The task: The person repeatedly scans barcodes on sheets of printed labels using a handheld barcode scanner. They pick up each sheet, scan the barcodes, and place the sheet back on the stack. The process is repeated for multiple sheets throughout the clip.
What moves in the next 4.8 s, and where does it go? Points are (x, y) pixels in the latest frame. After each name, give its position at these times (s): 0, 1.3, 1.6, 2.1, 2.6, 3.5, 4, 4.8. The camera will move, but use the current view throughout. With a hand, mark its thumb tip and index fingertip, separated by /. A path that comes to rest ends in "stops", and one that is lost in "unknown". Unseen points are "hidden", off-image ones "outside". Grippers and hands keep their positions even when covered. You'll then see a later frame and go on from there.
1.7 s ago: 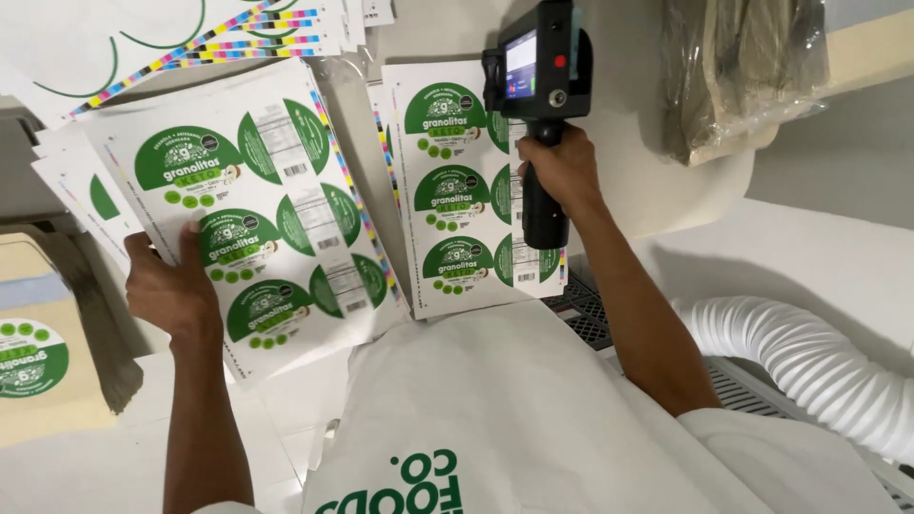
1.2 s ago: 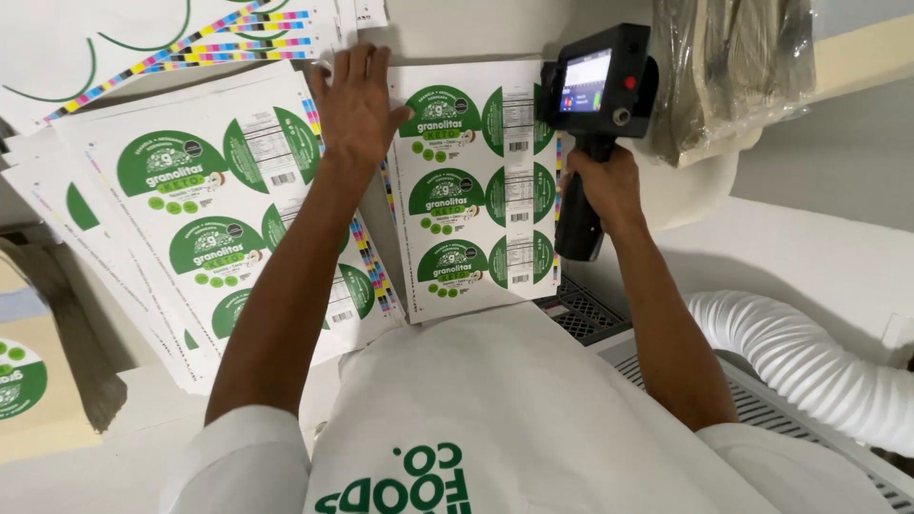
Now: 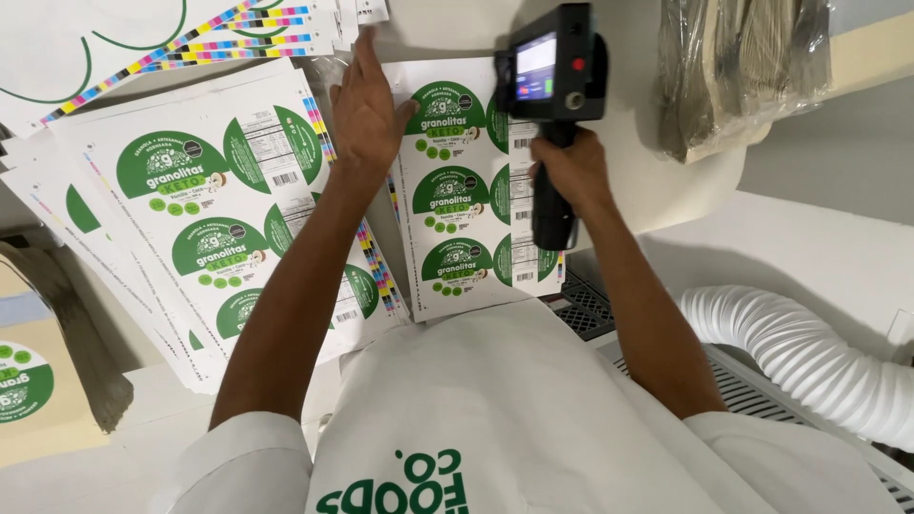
black handheld scanner: (554, 106) (591, 241) (539, 274) (601, 276) (545, 279) (574, 197) (550, 116) (603, 112)
sheet of green labels: (477, 188) (481, 196) (480, 204) (454, 234) (259, 267) stops
sheet of green labels: hidden hidden hidden (476, 189) (476, 189) (476, 189) (475, 190) (314, 198)
left hand: (417, 109)/(368, 30) (433, 190)/(405, 169) (434, 190)/(406, 169) (387, 227)/(372, 218) (168, 277)/(175, 316) (420, 112)/(390, 52) (425, 120)/(391, 97) (241, 226)/(211, 222)
right hand: (534, 155)/(537, 146) (556, 272)/(570, 277) (522, 303)/(533, 314) (571, 300)/(577, 308) (533, 312)/(531, 313) (556, 235)/(553, 238) (527, 164)/(532, 156) (566, 158)/(574, 162)

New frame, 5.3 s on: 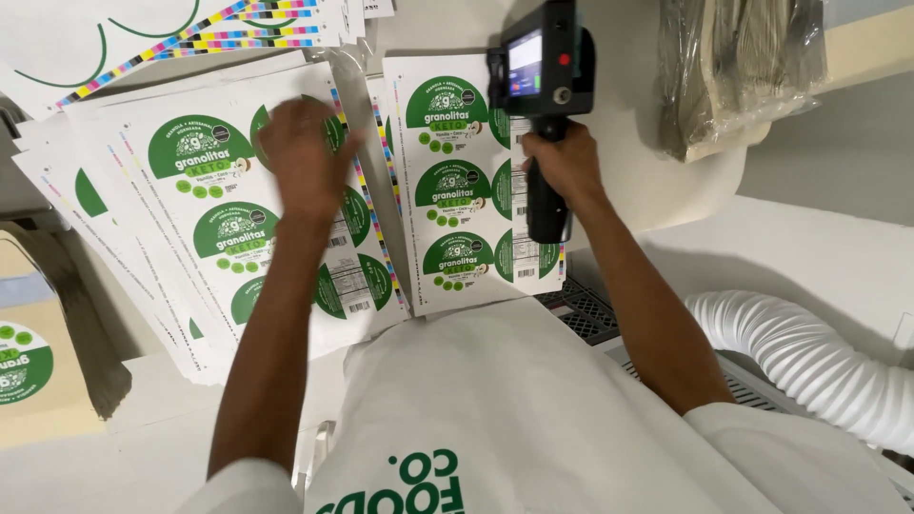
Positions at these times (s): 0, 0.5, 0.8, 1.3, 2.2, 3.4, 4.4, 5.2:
black handheld scanner: (546, 100) (578, 169) (542, 194) (585, 243) (575, 274) (557, 194) (620, 176) (547, 101)
sheet of green labels: (476, 183) (476, 183) (476, 183) (483, 183) (323, 198) (250, 215) stops
left hand: (362, 137)/(336, 113) (426, 98)/(401, 46) (427, 99)/(405, 51) (437, 187)/(415, 170) (252, 222)/(237, 220) (423, 104)/(400, 49) (433, 143)/(403, 119) (431, 147)/(406, 131)
right hand: (527, 149)/(529, 143) (559, 210)/(561, 207) (529, 232)/(528, 240) (553, 275)/(565, 285) (548, 297)/(559, 310) (541, 234)/(536, 243) (583, 210)/(589, 218) (525, 146)/(534, 151)

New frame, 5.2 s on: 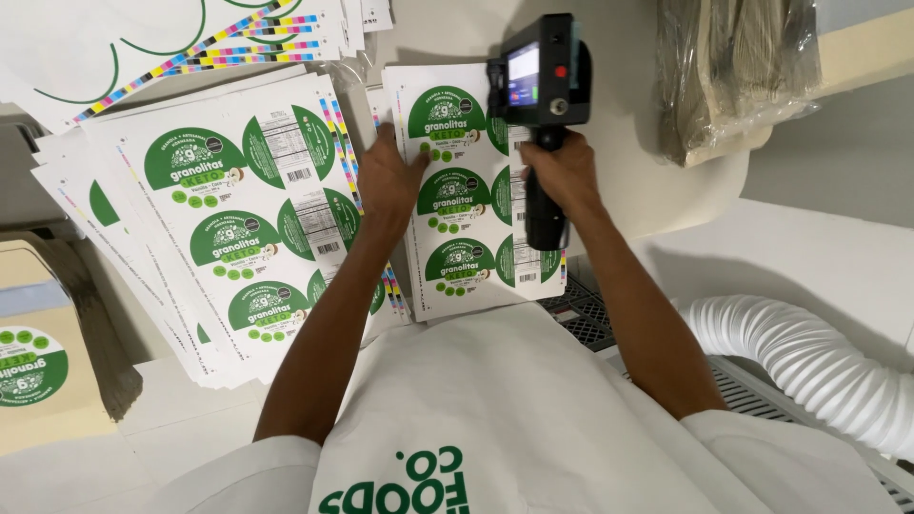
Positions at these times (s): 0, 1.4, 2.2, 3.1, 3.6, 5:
black handheld scanner: (543, 109) (600, 153) (570, 197) (566, 270) (622, 263) (633, 202)
sheet of green labels: (476, 191) (251, 228) stops
left hand: (429, 155)/(404, 139) (425, 111)/(397, 63) (422, 98)/(412, 64) (416, 142)/(381, 97) (408, 91)/(407, 57) (395, 127)/(377, 90)
right hand: (521, 153)/(531, 158) (574, 195)/(576, 192) (552, 235)/(550, 237) (547, 299)/(553, 290) (588, 286)/(588, 277) (582, 224)/(585, 207)

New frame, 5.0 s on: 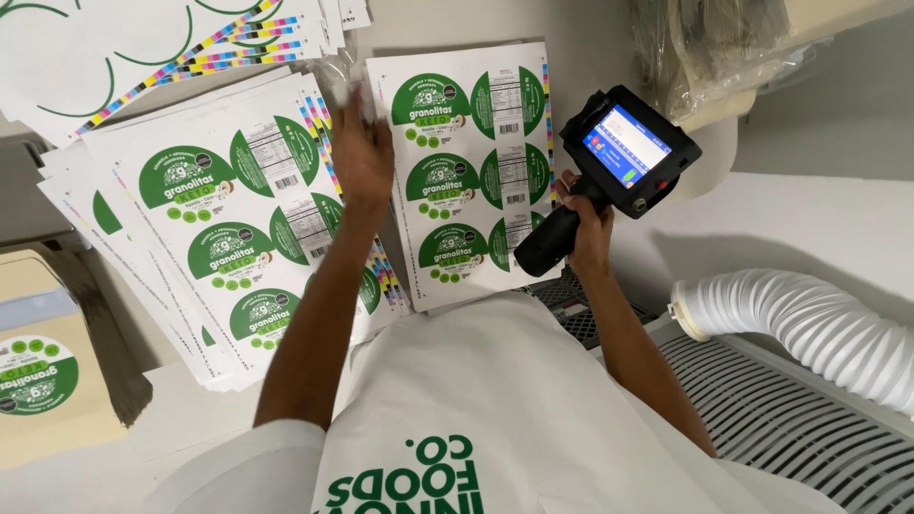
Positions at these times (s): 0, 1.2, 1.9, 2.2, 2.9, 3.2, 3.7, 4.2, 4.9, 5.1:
black handheld scanner: (614, 171) (617, 111) (622, 104) (622, 104) (622, 104) (622, 104) (616, 113) (614, 101) (482, 80) (501, 78)
sheet of green labels: (466, 174) (466, 173) (455, 165) (451, 167) (442, 173) (475, 159) (263, 217) (236, 231) stops
left hand: (376, 120)/(356, 86) (383, 78)/(378, 71) (545, 145)/(512, 141) (534, 146)/(505, 143) (498, 142)/(493, 153) (457, 132)/(419, 116) (212, 233)/(206, 245) (354, 108)/(331, 71) (386, 98)/(356, 63) (383, 94)/(356, 64)
right hand: (566, 198)/(569, 183) (591, 144)/(595, 146) (555, 120)/(523, 127) (537, 136)/(519, 142) (543, 138)/(547, 115) (538, 182)/(536, 173) (603, 149)/(628, 165) (582, 133)/(585, 141) (476, 132)/(485, 131) (492, 131)/(497, 125)

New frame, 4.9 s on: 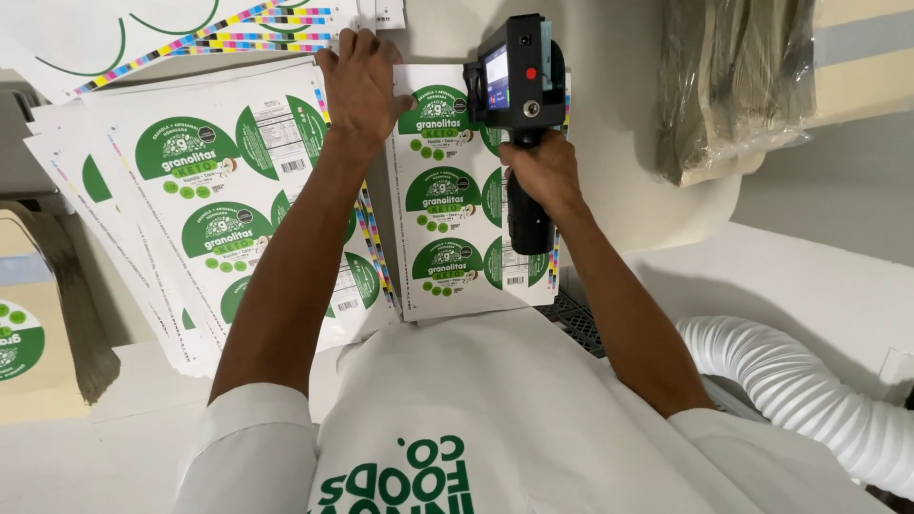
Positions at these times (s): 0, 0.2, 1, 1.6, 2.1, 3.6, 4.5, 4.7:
black handheld scanner: (524, 111) (541, 110) (520, 206) (562, 265) (552, 285) (533, 220) (535, 123) (581, 123)
sheet of green labels: (471, 191) (471, 191) (471, 191) (468, 194) (470, 199) (263, 217) stops
left hand: (415, 104)/(391, 63) (414, 101)/(392, 67) (419, 177)/(394, 151) (431, 204)/(400, 179) (424, 201)/(402, 189) (424, 110)/(400, 66) (429, 151)/(405, 132) (439, 196)/(415, 184)
right hand: (506, 158)/(513, 157) (521, 158)/(525, 151) (499, 235)/(508, 254) (535, 288)/(543, 305) (532, 301)/(535, 312) (515, 248)/(517, 252) (509, 160)/(519, 171) (550, 158)/(555, 169)

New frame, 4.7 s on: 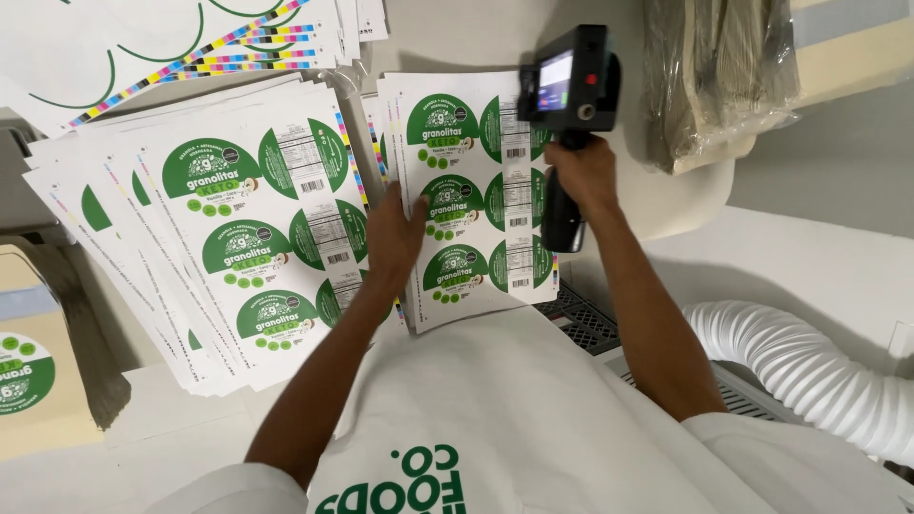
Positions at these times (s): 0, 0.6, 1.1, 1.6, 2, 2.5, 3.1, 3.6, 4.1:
black handheld scanner: (570, 117) (528, 118) (595, 143) (524, 205) (583, 222) (527, 282) (557, 279) (575, 276) (524, 211)
sheet of green labels: (473, 197) (257, 230) (252, 237) (252, 237) (252, 237) (252, 237) (252, 237) hidden hidden
sheet of green labels: hidden (473, 196) (473, 196) (473, 196) (471, 199) (470, 202) (305, 210) (257, 226) (257, 226)
left hand: (434, 198)/(410, 189) (204, 232)/(144, 248) (423, 120)/(393, 72) (420, 120)/(386, 52) (430, 193)/(407, 173) (429, 192)/(411, 180) (241, 217)/(205, 216) (286, 181)/(252, 172) (414, 119)/(390, 80)
right hand: (542, 154)/(547, 164) (507, 160)/(515, 158) (566, 186)/(563, 189) (511, 237)/(511, 242) (550, 247)/(560, 260) (514, 307)/(519, 320) (534, 300)/(538, 317) (558, 305)/(561, 304) (514, 245)/(518, 244)

